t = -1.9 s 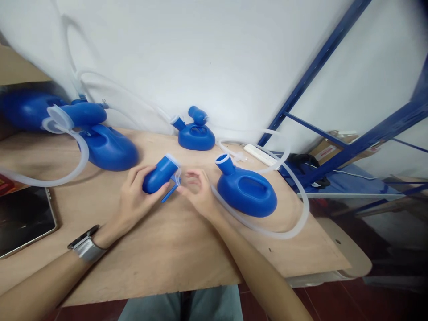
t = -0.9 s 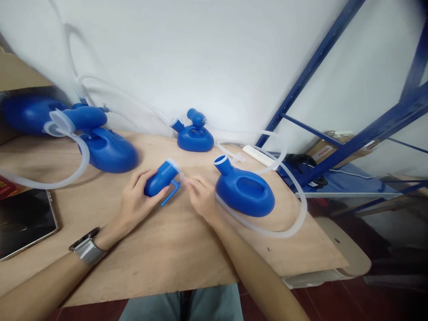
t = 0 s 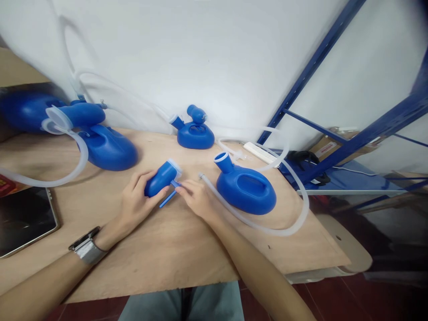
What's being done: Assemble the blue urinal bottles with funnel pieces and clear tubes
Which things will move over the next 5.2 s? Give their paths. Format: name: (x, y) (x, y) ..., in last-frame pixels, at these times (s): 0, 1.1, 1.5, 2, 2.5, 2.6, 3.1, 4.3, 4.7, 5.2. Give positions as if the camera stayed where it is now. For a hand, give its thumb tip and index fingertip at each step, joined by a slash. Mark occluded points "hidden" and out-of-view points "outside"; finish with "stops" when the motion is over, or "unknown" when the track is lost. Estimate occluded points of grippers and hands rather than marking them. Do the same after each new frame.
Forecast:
blue funnel piece with lid: (161, 180) (166, 179) (170, 179) (170, 177) (171, 176) (170, 177) (173, 176) (168, 173) (167, 175) (161, 174)
clear tube with cap: (305, 205) (317, 206) (331, 215) (264, 223) (264, 223) (264, 223) (264, 223) (264, 223) (300, 199) (352, 235)
left hand: (166, 186)/(157, 171) (172, 184)/(171, 174) (196, 187)/(190, 177) (176, 181)/(167, 161) (174, 182)/(167, 161) (174, 182)/(168, 162) (178, 182)/(171, 163) (173, 177)/(165, 163) (171, 180)/(169, 164) (220, 191)/(229, 161)
right hand: (175, 186)/(172, 187) (202, 184)/(196, 174) (209, 194)/(204, 182) (230, 152)/(223, 144) (236, 156)/(235, 152) (237, 154)/(234, 152) (236, 135)/(231, 134) (257, 164)/(255, 161) (378, 143)/(343, 159) (404, 148)/(347, 143)

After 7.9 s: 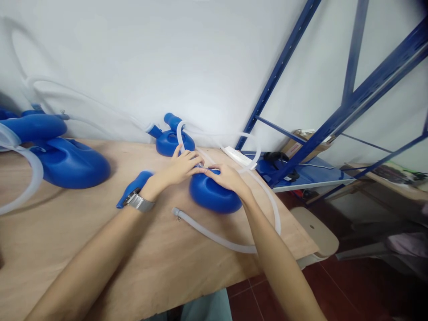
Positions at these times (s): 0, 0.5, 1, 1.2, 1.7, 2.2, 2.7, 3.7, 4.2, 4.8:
blue urinal bottle: (215, 191) (214, 191) (214, 191) (215, 191) (215, 184) stops
blue funnel piece with lid: (136, 186) (136, 186) (136, 186) (136, 186) (136, 186) (141, 178) (142, 181) (153, 187) (156, 193) (159, 191)
clear tube with cap: (275, 205) (276, 207) (276, 209) (276, 210) (278, 209) (273, 203) (271, 199) (285, 197) (284, 190) (276, 191)
left hand: (202, 169)/(202, 166) (200, 165)/(205, 162) (201, 166)/(197, 169) (199, 166)/(194, 169) (170, 167)/(166, 160) (141, 172)/(139, 165) (137, 170)/(130, 165) (153, 185)/(138, 178) (161, 191)/(145, 180) (161, 183)/(154, 182)
right hand: (202, 170)/(205, 169) (203, 167)/(206, 169) (203, 169)/(206, 169) (203, 169)/(205, 170) (205, 165)/(206, 159) (173, 193)/(168, 194) (174, 193)/(173, 195) (184, 193)/(179, 188) (181, 201)/(179, 193) (182, 199)/(179, 194)

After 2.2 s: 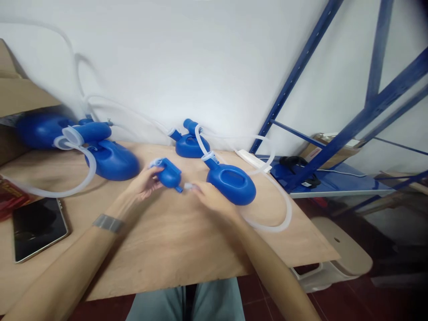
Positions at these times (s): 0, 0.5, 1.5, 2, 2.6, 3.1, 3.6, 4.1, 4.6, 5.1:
blue funnel piece with lid: (169, 174) (170, 176) (180, 179) (182, 184) (182, 184) (177, 185) (177, 181) (178, 179) (180, 180) (183, 180)
clear tube with cap: (288, 203) (286, 200) (300, 199) (299, 192) (292, 193) (286, 191) (302, 201) (296, 199) (302, 198) (326, 206)
left hand: (166, 169)/(164, 164) (165, 168)/(158, 164) (177, 181)/(164, 175) (184, 185)/(171, 176) (183, 180)/(176, 179) (177, 176)/(175, 179) (173, 172)/(171, 174) (174, 173)/(171, 174) (178, 177)/(171, 176) (182, 180)/(170, 177)
right hand: (193, 189)/(188, 190) (193, 190)/(191, 192) (202, 190)/(197, 185) (199, 197)/(197, 190) (200, 196)/(197, 191) (200, 193)/(193, 188) (196, 189)/(194, 176) (198, 186)/(193, 187) (200, 184)/(197, 192) (200, 183)/(196, 189)

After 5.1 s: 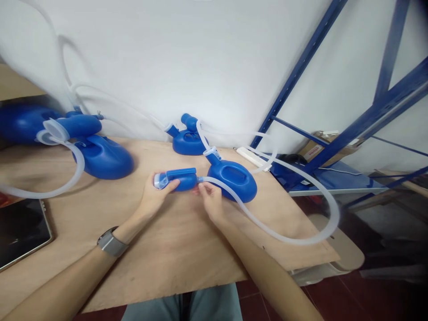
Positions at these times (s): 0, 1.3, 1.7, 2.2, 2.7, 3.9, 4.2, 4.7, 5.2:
blue urinal bottle: (233, 180) (232, 179) (224, 184) (223, 196) (228, 199) (265, 174) (251, 167) (257, 168) (257, 168)
blue funnel piece with lid: (180, 180) (168, 174) (200, 163) (241, 150) (249, 169) (283, 156) (265, 148) (272, 150) (272, 150)
clear tube with cap: (333, 209) (305, 196) (297, 203) (287, 212) (278, 210) (215, 171) (204, 168) (231, 159) (231, 159)
blue urinal bottle: (106, 159) (106, 159) (106, 159) (106, 159) (106, 159) (106, 159) (106, 159) (105, 159) (166, 175)
blue funnel piece with lid: (79, 127) (79, 127) (79, 127) (79, 127) (79, 127) (79, 127) (79, 127) (77, 127) (151, 148)
clear tube with cap: (49, 194) (49, 194) (49, 194) (49, 194) (49, 194) (49, 194) (49, 194) (34, 193) outside
blue urinal bottle: (21, 124) (21, 124) (21, 124) (21, 124) (21, 124) (21, 124) (21, 124) (21, 124) (24, 132)
left hand: (179, 179)/(166, 175) (168, 171)/(153, 168) unknown
right hand: (198, 182)/(194, 188) (225, 177)/(223, 172) (231, 184)/(239, 175) (224, 198)/(236, 186) (229, 195)/(238, 186) (270, 165)/(275, 166) (259, 163)/(269, 159) (243, 205)/(238, 204) (189, 184)/(185, 171)

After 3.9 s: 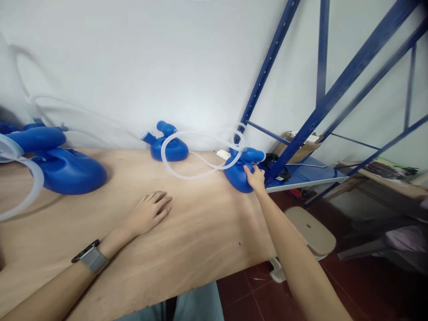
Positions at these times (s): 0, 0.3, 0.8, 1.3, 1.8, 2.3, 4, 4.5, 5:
blue urinal bottle: (241, 175) (228, 169) (237, 170) stops
blue funnel piece with lid: (253, 156) (238, 150) (248, 152) stops
clear tube with cap: (196, 176) (186, 174) (214, 165) stops
blue urinal bottle: (74, 172) (74, 172) (68, 174) (138, 184) (165, 192) (204, 197) hidden (201, 208) (189, 204)
blue funnel piece with lid: (37, 140) (37, 140) (34, 142) (120, 159) (154, 169) (193, 183) hidden (201, 187) (186, 183)
clear tube with cap: (16, 210) (16, 210) outside outside outside outside hidden (69, 191) (70, 186)
blue urinal bottle: outside outside outside outside (7, 153) outside (17, 127) (15, 131) (13, 137)
blue funnel piece with lid: hidden hidden (38, 143) (38, 143) (38, 143) (38, 143) (51, 142) (41, 152) (27, 164)
clear tube with cap: hidden hidden hidden hidden hidden outside (1, 41) (10, 46) (20, 51)
left hand: (169, 208)/(171, 199) (165, 205)/(168, 196) (95, 163)/(85, 155) (159, 189)/(161, 175) (104, 200)/(118, 181) (22, 162)/(41, 162) (48, 129)/(22, 118) unknown
right hand: (245, 165)/(251, 166) (234, 165)/(244, 160) (218, 206)/(215, 206) (161, 191)/(158, 178) (165, 180)/(176, 180) (207, 185)/(211, 181) unknown

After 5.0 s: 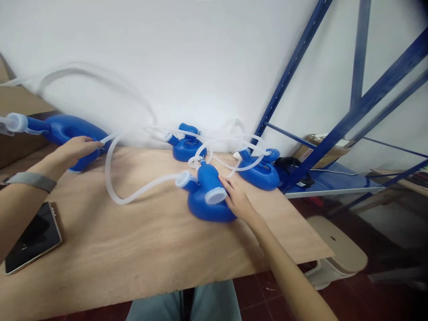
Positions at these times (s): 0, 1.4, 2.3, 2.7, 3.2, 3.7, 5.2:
blue urinal bottle: (211, 202) (207, 201) (209, 198) (209, 200) (218, 202) (218, 203) (218, 207)
blue funnel piece with lid: (211, 182) (206, 180) (208, 178) (212, 181) (220, 182) (222, 182) (226, 182)
clear tube with cap: (109, 178) (109, 177) (89, 173) (89, 173) (89, 173) (89, 173) (47, 143)
white plastic ring: hidden hidden (183, 176) (188, 180) (175, 183) (178, 201) (178, 201)
left hand: (110, 138)/(103, 136) (181, 162)/(183, 159) (191, 183)/(181, 173) (196, 184)/(172, 183) (182, 184)/(166, 190) (206, 159)/(208, 160) (205, 177)/(194, 178)
right hand: (222, 191)/(215, 176) (215, 189)/(212, 169) (216, 187)/(211, 176) (218, 188)/(212, 179) (231, 173)/(218, 173) (221, 194)/(219, 166) (241, 184)/(238, 180)

